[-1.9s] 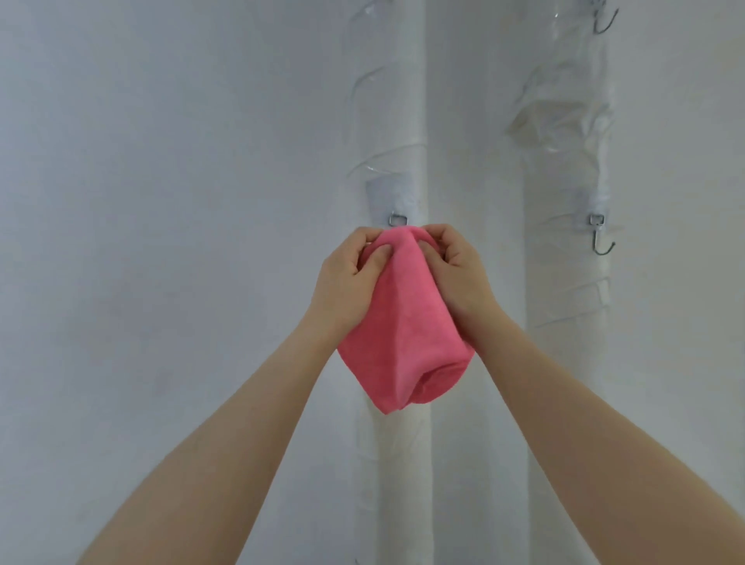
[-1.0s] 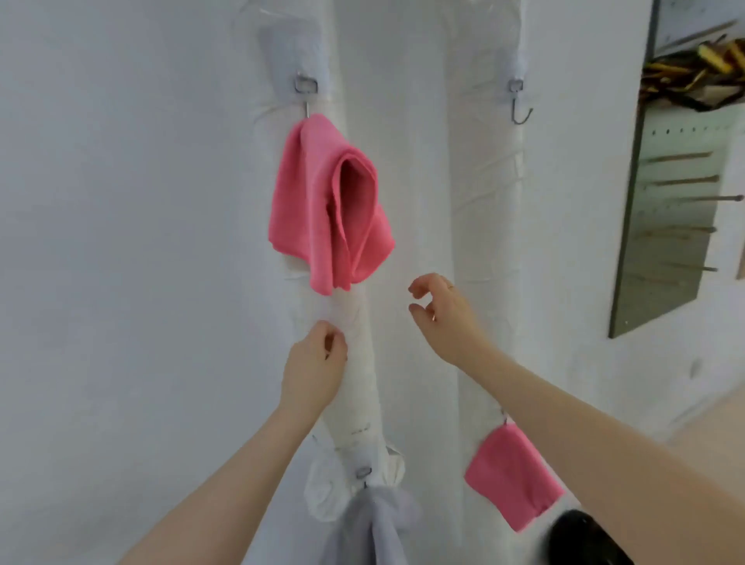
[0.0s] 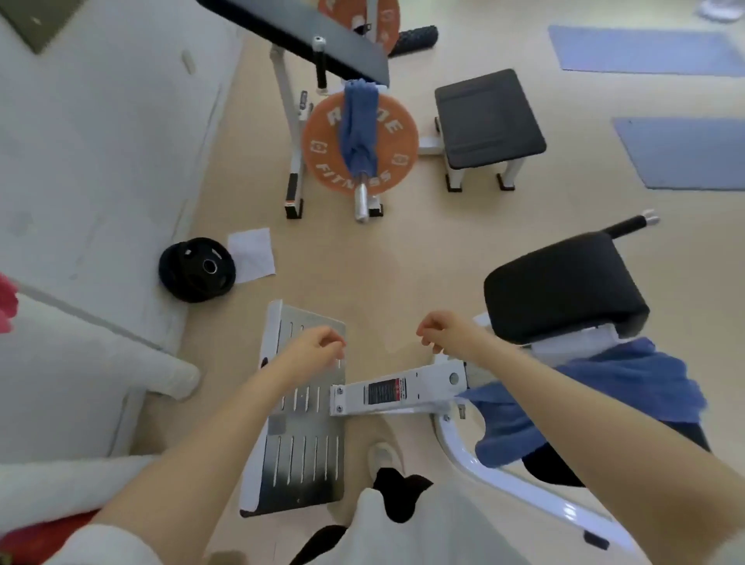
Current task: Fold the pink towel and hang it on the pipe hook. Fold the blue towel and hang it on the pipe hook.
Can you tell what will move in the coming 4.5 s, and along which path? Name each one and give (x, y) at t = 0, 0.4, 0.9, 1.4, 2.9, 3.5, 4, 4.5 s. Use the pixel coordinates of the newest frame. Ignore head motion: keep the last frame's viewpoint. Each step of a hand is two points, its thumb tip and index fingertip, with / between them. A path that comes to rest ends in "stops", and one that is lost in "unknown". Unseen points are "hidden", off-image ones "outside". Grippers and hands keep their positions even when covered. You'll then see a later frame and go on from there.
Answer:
blue towel: (605, 387) (605, 387) (678, 418) (679, 409) outside (187, 418) (211, 400) (192, 349)
left hand: (338, 344)/(348, 349) (462, 403)/(472, 411) (619, 426)/(626, 405) (644, 414)/(648, 398) (153, 531)/(141, 549) (100, 467)/(116, 457) (192, 344)/(183, 365) (111, 361)/(115, 368)
right hand: (425, 330)/(419, 334) (555, 448)/(553, 454) (701, 445)/(689, 412) (673, 403)/(677, 414) (173, 498)/(169, 494) (187, 365)/(166, 348) (190, 319)/(155, 326) (228, 262)/(227, 273)

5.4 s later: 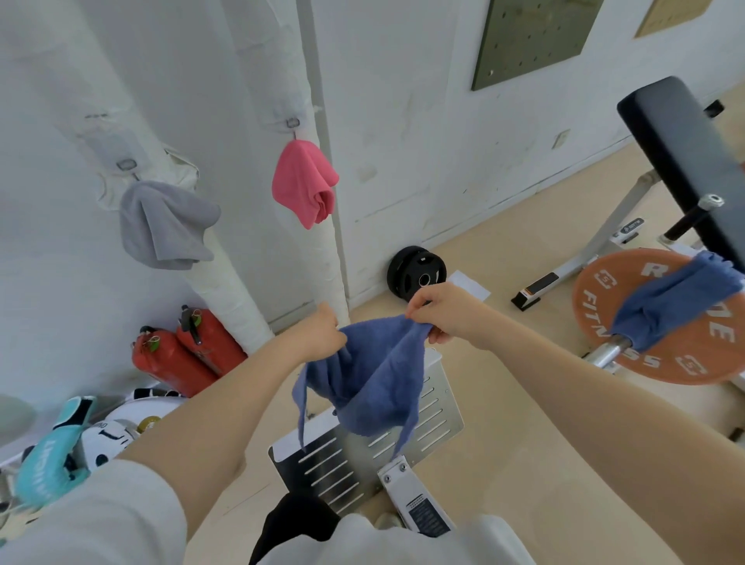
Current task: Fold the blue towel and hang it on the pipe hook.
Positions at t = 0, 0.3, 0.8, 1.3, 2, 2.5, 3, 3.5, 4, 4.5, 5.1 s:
blue towel: (370, 373) (358, 370) (373, 377) (395, 366) (371, 386) (369, 366) (357, 395) (317, 384) (288, 421) (341, 380) (358, 380)
left hand: (332, 334)/(331, 338) (315, 313)/(315, 323) (357, 314)/(360, 313) (363, 298)/(381, 290) (352, 300)/(371, 299) (361, 287)/(386, 300) (351, 315)/(363, 310) (301, 309)/(306, 317) (335, 386)/(330, 365) (306, 295)/(311, 313) (331, 335)/(339, 344)
right hand: (421, 315)/(413, 320) (412, 331)/(398, 340) (369, 330)/(372, 339) (361, 323)/(365, 324) (342, 316)/(345, 315) (355, 303)/(387, 308) (348, 304)/(366, 323) (330, 381)/(359, 395) (330, 363)/(359, 377) (351, 354)/(383, 361) (419, 310)/(428, 334)

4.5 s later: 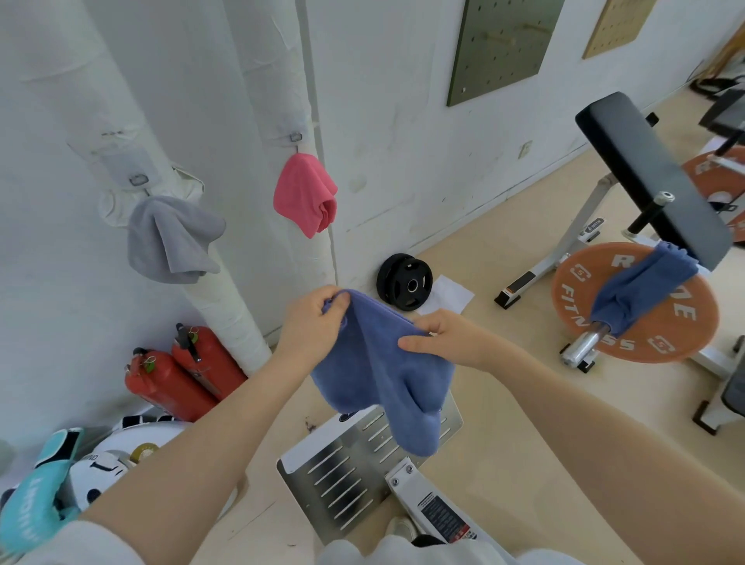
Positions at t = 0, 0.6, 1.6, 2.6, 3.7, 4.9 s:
blue towel: (382, 367) (394, 368) (371, 383) (390, 346) (326, 367) (221, 438)
left hand: (344, 290)/(348, 308) (366, 328)/(376, 335) (376, 343)/(378, 341) (319, 330)/(322, 330) (309, 322)/(335, 311) (201, 357)/(221, 365)
right hand: (394, 340)/(415, 349) (441, 301)/(453, 320) (416, 320)/(421, 316) (469, 277)/(470, 290) (318, 322)/(311, 320) (187, 367)/(206, 364)

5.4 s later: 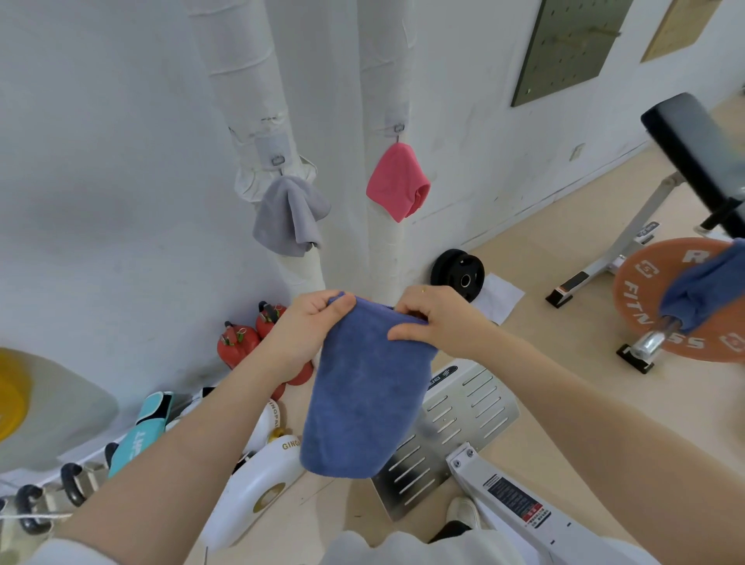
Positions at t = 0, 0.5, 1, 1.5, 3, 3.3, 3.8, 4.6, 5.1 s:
blue towel: (367, 384) (391, 364) (419, 352) (475, 328) (508, 303) (500, 298) (492, 292) (485, 305) (485, 313)
left hand: (353, 295)/(377, 306) (346, 308)/(355, 333) (372, 278)/(404, 292) (470, 309)/(472, 322) (467, 281)/(477, 273) (473, 280)/(491, 280) (454, 269)/(471, 266) (474, 299)/(478, 291) (429, 264)/(464, 284)
right hand: (384, 330)/(399, 327) (422, 333)/(448, 341) (459, 290)/(464, 277) (514, 229)/(497, 231) (542, 264)/(515, 262) (519, 280)/(501, 274) (528, 271)/(505, 258) (502, 265)/(484, 277) (527, 307)/(484, 297)

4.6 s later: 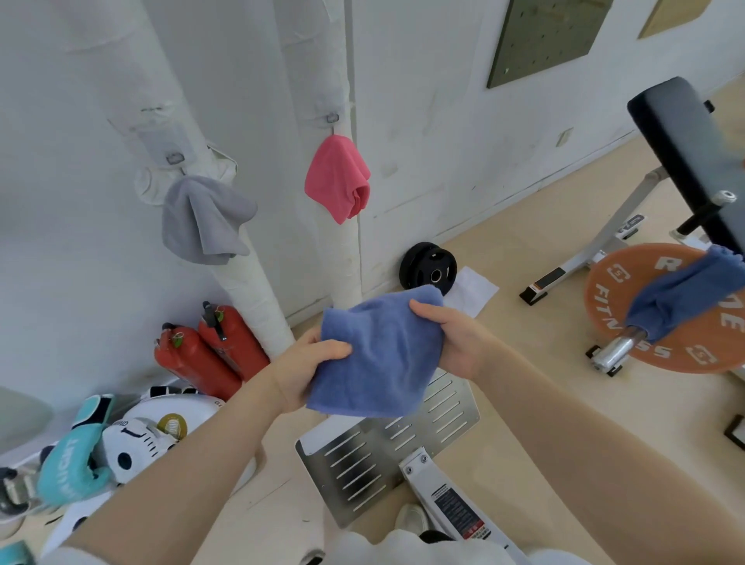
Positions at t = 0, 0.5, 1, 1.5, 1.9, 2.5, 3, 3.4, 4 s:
blue towel: (378, 353) (375, 365) (394, 364) outside hidden hidden hidden outside outside
left hand: (356, 353)/(369, 337) (313, 303)/(362, 323) (394, 363)/(393, 361) outside unknown
right hand: (405, 303)/(390, 313) (414, 366)/(377, 343) (431, 360)/(425, 344) outside unknown

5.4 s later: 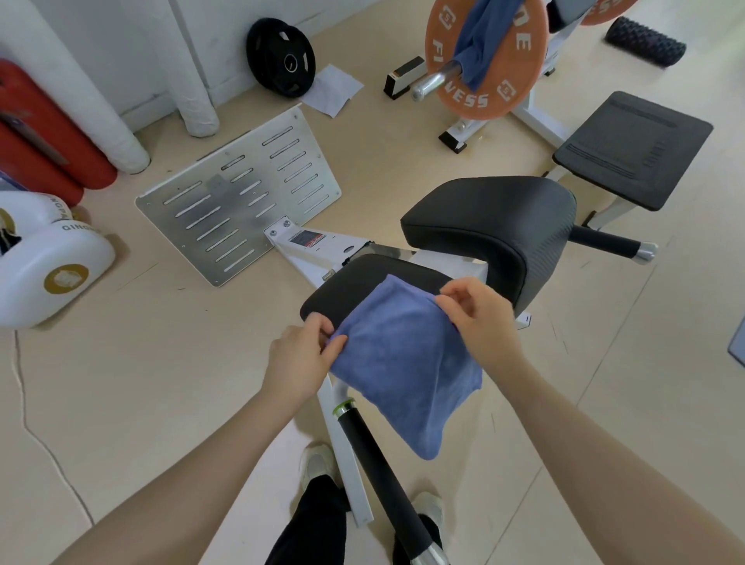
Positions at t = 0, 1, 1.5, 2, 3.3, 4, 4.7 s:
blue towel: (405, 359) (428, 372) (434, 380) (454, 400) outside outside outside
left hand: (339, 334)/(330, 336) (462, 383)/(436, 314) (414, 404)/(392, 403) (422, 415)/(423, 407) outside outside outside
right hand: (441, 295)/(438, 296) (478, 392)/(489, 401) (466, 362)/(472, 340) (505, 412)/(468, 384) outside outside outside

